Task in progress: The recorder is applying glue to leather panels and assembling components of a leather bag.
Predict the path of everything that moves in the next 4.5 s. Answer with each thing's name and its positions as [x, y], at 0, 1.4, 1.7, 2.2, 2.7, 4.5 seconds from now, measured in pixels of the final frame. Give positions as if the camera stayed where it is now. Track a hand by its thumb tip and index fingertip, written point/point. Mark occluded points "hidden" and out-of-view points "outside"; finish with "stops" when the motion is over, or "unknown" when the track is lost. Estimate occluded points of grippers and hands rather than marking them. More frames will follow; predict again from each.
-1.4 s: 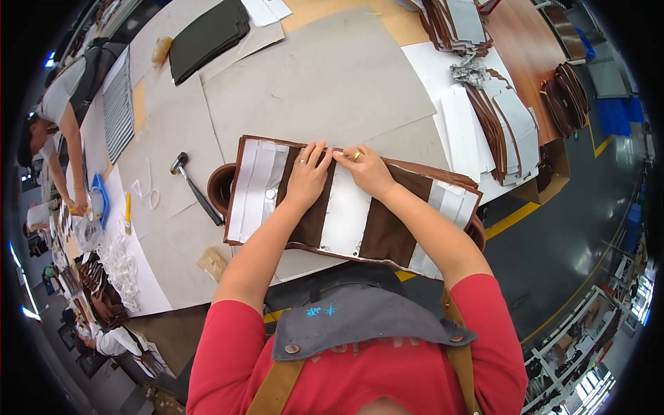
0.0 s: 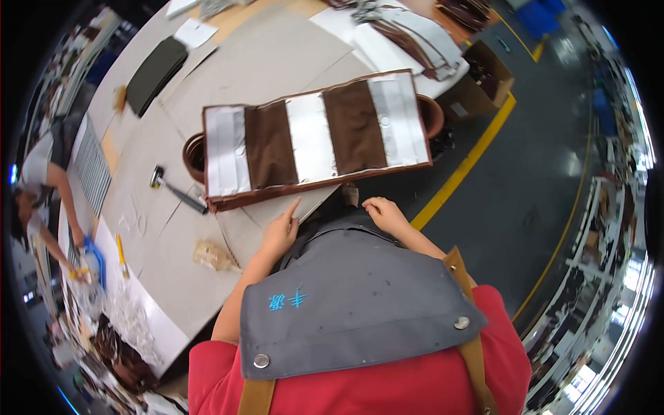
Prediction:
left hand: [297, 222]/[298, 203] [198, 169]/[214, 167] [191, 174]/[207, 173] [186, 163]/[209, 153] [199, 160]/[214, 149] [207, 169]/[227, 159]
right hand: [371, 206]/[367, 204] [454, 123]/[427, 120] [427, 105]/[414, 99] [424, 102]/[409, 96] [415, 108]/[408, 95] [429, 89]/[412, 91]

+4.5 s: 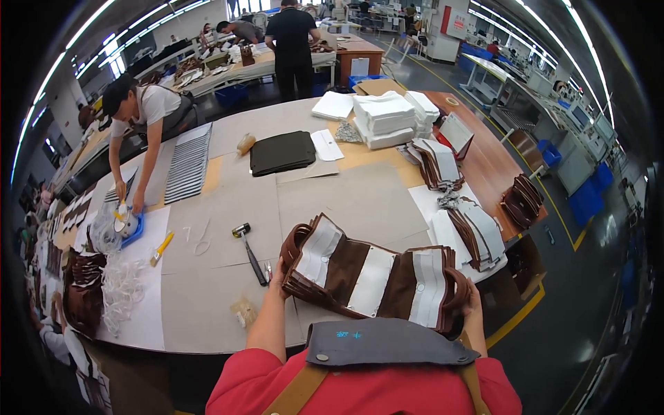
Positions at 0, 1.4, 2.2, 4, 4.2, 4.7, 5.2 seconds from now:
stack of brown leather bag panels with white lining and handles: [370, 281] [364, 275] [379, 241] [434, 232] [433, 239] [437, 235] [430, 234]
left hand: [280, 255]/[297, 259] [323, 262]/[312, 247] [300, 217]/[313, 209] [369, 203]/[363, 208] [340, 265]/[343, 271] [325, 291]/[331, 295] [375, 293]/[380, 300]
right hand: [469, 277]/[457, 276] [463, 285]/[449, 282] [488, 259]/[476, 254] [498, 295]/[492, 284] [482, 309]/[476, 301] [492, 299]/[487, 290] [491, 266]/[479, 257]

